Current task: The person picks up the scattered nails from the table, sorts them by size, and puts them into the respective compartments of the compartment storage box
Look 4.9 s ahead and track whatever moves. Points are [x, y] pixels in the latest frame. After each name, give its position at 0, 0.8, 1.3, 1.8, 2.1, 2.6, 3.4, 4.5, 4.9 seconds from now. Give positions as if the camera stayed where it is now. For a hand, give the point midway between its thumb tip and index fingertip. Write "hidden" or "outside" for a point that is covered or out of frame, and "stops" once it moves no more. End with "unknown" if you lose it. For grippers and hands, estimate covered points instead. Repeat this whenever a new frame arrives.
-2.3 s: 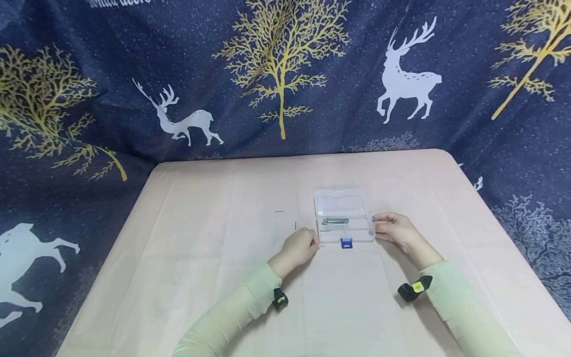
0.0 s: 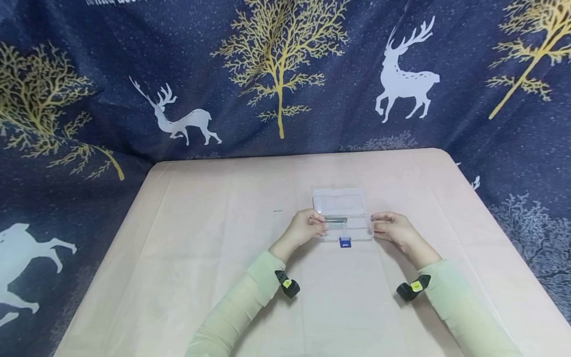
small silver nail: hidden hidden [295, 223] [294, 222] [295, 221] [294, 221] [305, 224] [320, 224] hidden
left hand: [325, 226] [298, 214] [293, 228] [292, 228] [290, 228] [288, 227] [301, 227] [321, 227] [311, 218]

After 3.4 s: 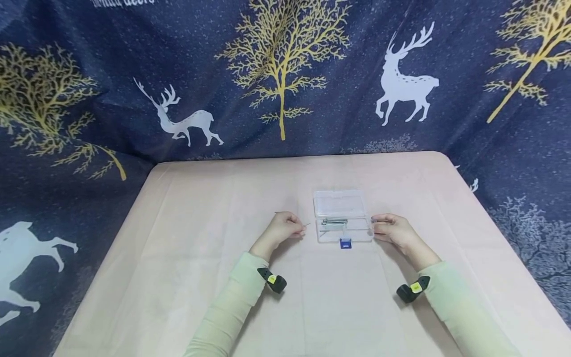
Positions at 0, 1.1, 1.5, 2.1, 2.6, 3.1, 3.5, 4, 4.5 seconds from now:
small silver nail: [306, 225] [321, 225] hidden hidden hidden hidden hidden hidden hidden
left hand: [302, 228] [321, 227] [312, 219] [285, 206] [274, 209] [274, 211] [273, 211] [272, 211] [277, 212]

